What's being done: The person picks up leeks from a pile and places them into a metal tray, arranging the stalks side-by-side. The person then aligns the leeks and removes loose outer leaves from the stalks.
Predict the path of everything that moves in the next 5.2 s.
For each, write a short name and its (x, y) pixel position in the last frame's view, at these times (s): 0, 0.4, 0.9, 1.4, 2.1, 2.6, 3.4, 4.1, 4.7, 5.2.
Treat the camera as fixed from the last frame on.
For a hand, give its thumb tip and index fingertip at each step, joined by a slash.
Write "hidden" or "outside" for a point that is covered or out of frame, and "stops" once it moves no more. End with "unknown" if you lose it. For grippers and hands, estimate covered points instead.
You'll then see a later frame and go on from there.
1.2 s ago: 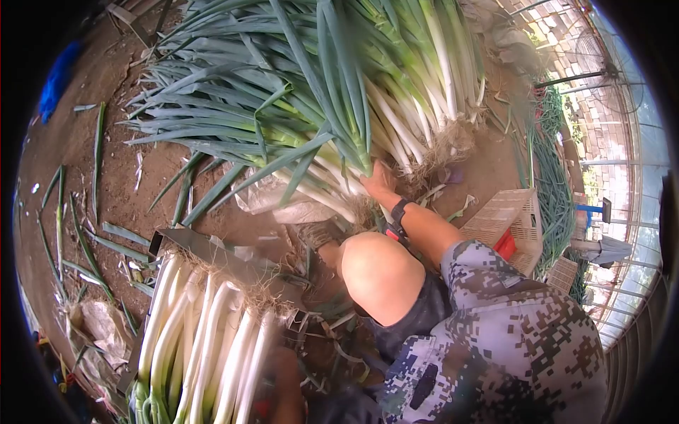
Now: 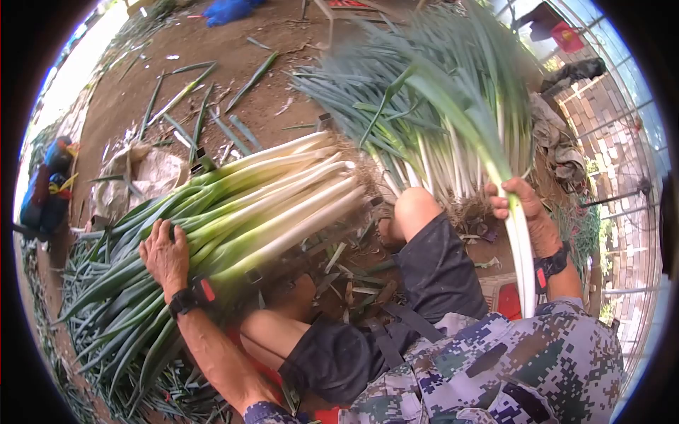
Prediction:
pair of long leeks: (493, 161) (411, 38) (228, 191) (210, 198) (194, 201) (218, 196) (223, 186) (210, 194) stops
pair of long leeks: hidden hidden hidden hidden hidden hidden hidden (433, 158) (426, 161) (456, 147)
left hand: (176, 228)/(167, 223) (183, 226)/(173, 221) (181, 248)/(171, 241) (145, 236)/(140, 232) (148, 185)/(136, 161) (166, 184)/(154, 175) (173, 184)/(166, 169) (159, 193)/(158, 185) (161, 195)/(159, 185) (166, 193)/(162, 185)
right hand: (504, 183)/(486, 175) (387, 67)/(373, 36) (234, 192)/(233, 158) (211, 183)/(224, 170) (216, 162)/(217, 151) (223, 150)/(246, 150) (241, 133)/(263, 144) (441, 177)/(448, 173) (435, 184)/(439, 178) (485, 184)/(475, 183)

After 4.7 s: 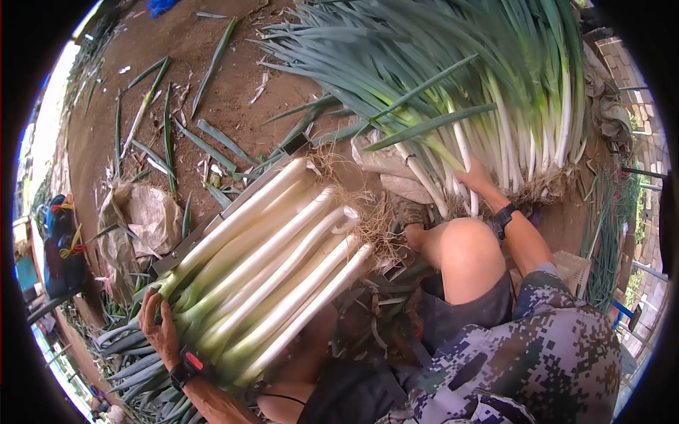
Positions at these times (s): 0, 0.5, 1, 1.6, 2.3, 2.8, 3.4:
pair of long leeks: (443, 138) (476, 188) (557, 421) (193, 381) (243, 364) (258, 354) (248, 368)
left hand: (163, 305)/(157, 295) (166, 299)/(159, 291) (163, 293)/(158, 286) (208, 411)/(202, 409) (240, 384)/(228, 383) (263, 376)/(249, 370) (217, 379)/(217, 380)
right hand: (454, 172)/(461, 159) (503, 256)/(495, 238) outside/(545, 415) (284, 381)/(227, 413) (272, 330)/(275, 290) (272, 343)/(275, 313) (285, 334)/(288, 299)

